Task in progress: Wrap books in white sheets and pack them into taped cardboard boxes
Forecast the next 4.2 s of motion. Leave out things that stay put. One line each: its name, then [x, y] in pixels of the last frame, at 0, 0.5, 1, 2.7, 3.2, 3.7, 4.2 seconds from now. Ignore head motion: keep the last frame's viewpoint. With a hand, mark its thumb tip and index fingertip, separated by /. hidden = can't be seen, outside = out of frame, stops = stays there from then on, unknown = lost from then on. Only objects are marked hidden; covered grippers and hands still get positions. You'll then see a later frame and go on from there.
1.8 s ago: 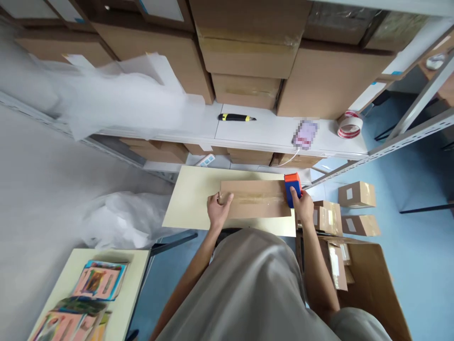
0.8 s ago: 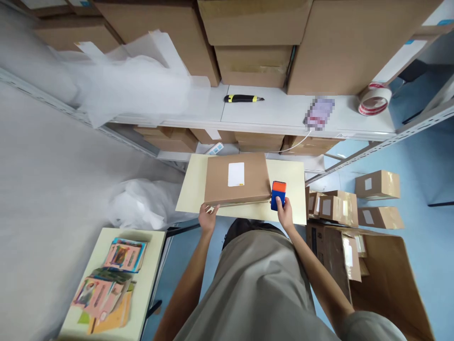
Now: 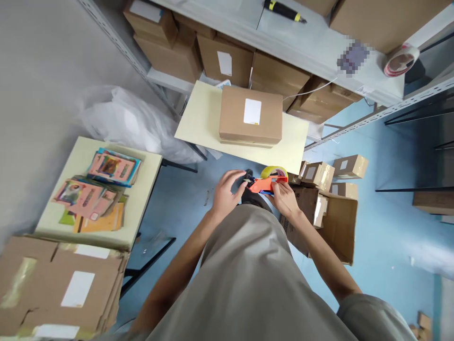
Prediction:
orange and blue tape dispenser: [267, 182] [263, 190] [281, 173] [301, 152] [299, 156] [276, 160] [281, 162]
left hand: [245, 182]/[248, 175] [241, 194]/[241, 189] [265, 170]/[265, 172] [262, 147]/[257, 148] [266, 131]/[262, 134] [256, 134]/[245, 133] [258, 134]/[246, 131]
right hand: [262, 192]/[266, 186] [260, 204]/[263, 194] [282, 182]/[283, 172] [298, 156]/[302, 154] [296, 160]/[299, 157] [275, 167]/[275, 161] [284, 169]/[282, 165]

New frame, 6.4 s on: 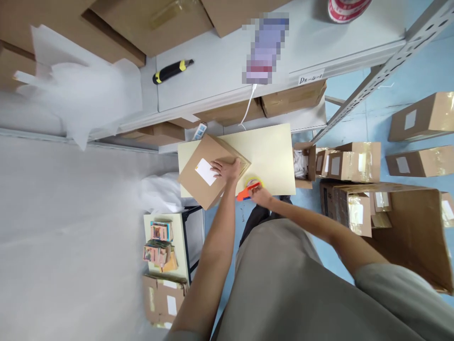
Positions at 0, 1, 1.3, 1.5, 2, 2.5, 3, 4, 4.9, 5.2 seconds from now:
taped cardboard box with white label: [212, 170] [218, 173] [217, 175] [213, 167] [211, 164] [209, 166] [207, 169] [198, 171] [210, 168] [214, 163]
orange and blue tape dispenser: [250, 190] [265, 180] [251, 192] [242, 189] [278, 167] [262, 157] [248, 155] [192, 73] stops
left hand: [238, 161]/[226, 158] [247, 187]/[231, 171] [242, 168]/[234, 157] [241, 165]/[241, 158] [240, 168]/[242, 162] [245, 173]/[246, 167] [242, 179]/[242, 165] [198, 132]/[200, 118] [204, 145]/[204, 146] [195, 165]/[197, 154]
right hand: [254, 193]/[250, 189] [265, 187]/[267, 179] [257, 195]/[252, 190] [243, 194]/[239, 190] [277, 175]/[278, 168] [259, 165]/[264, 159] [242, 158]/[252, 156] [195, 87]/[195, 70] [225, 177]/[233, 174] [243, 178]/[249, 169]

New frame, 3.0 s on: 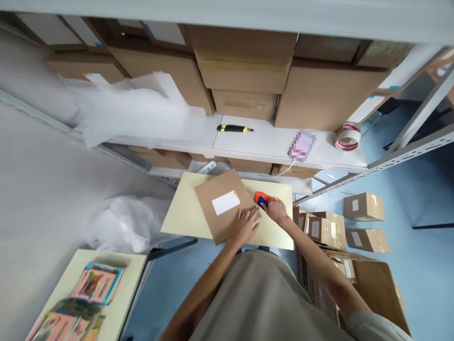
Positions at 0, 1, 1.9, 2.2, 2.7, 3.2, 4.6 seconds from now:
taped cardboard box with white label: [226, 205] [219, 204] [227, 203] [241, 200] [241, 211] [238, 212] outside
orange and blue tape dispenser: [265, 201] [259, 140] [263, 140] stops
left hand: [258, 222]/[260, 209] [241, 173]/[246, 164] [230, 183]/[225, 183] [223, 198]/[220, 189] [217, 203]/[220, 202] [220, 203]/[222, 200] outside
right hand: [262, 202]/[269, 203] [262, 148]/[264, 140] [248, 216]/[249, 215] [276, 219]/[271, 213] [270, 225]/[264, 225] [274, 224]/[273, 222] outside

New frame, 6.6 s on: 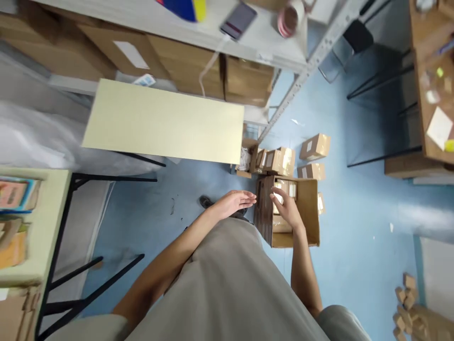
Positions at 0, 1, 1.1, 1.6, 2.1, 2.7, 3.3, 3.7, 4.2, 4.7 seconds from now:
orange-yellow book: [13, 251] [13, 251] [13, 251] [13, 251] [6, 263] [0, 261] outside outside outside outside
left hand: [249, 195]/[250, 195] outside outside outside outside outside outside outside outside outside
right hand: [271, 194]/[269, 189] outside outside outside outside outside outside outside outside outside

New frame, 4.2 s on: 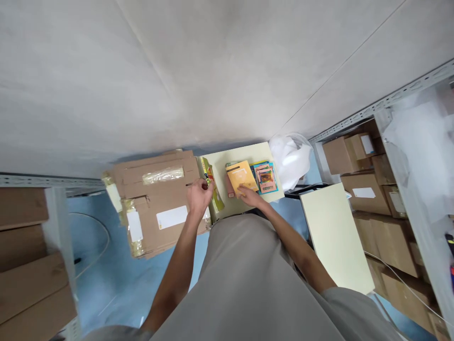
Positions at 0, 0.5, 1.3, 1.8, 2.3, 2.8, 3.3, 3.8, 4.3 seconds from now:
green picture book: [212, 185] [265, 181] [364, 226] [381, 237] [384, 243] [393, 245] [379, 236] [375, 240] [392, 249]
orange-yellow book: [242, 178] [229, 170] stops
left hand: [212, 182]/[209, 189] [261, 180]/[248, 184] [373, 223]/[357, 217] [391, 240]/[379, 234] [386, 243]/[380, 232] [402, 244]/[383, 236] [393, 239]/[376, 233] [375, 254]/[372, 248] [395, 241]/[376, 231]
right hand: [238, 195]/[234, 189] [283, 191]/[278, 186] [376, 245]/[366, 240] [388, 247]/[381, 240] [403, 254]/[385, 247] [410, 261]/[393, 253] [392, 250]/[380, 242] [389, 248]/[371, 243] [414, 267]/[394, 256]

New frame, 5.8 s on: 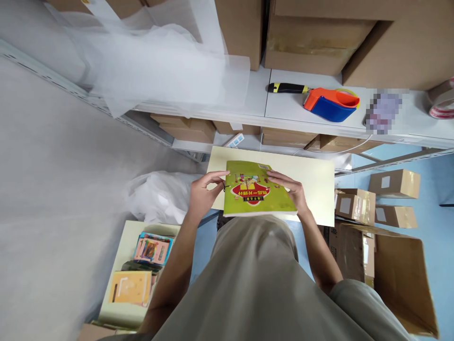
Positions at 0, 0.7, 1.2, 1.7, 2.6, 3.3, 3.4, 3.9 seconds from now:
green picture book: [255, 189] [258, 181] [256, 181] [244, 178] [211, 168] [193, 169] stops
white wrapping sheet: [170, 74] [170, 74] [170, 74] [170, 74] [170, 74] [170, 74] [173, 78] [185, 87]
left hand: [225, 181]/[227, 174] [234, 182]/[232, 177] [231, 176]/[232, 183] [227, 188]/[226, 185] [205, 178]/[206, 177] [181, 116]/[191, 105] [182, 112]/[191, 107] [184, 112]/[194, 111]
right hand: [272, 190]/[267, 180] [275, 176]/[273, 175] [272, 175]/[265, 186] [256, 180]/[253, 179] [230, 174]/[230, 171] [187, 112]/[192, 111] [188, 112]/[194, 111] [195, 88]/[201, 108]

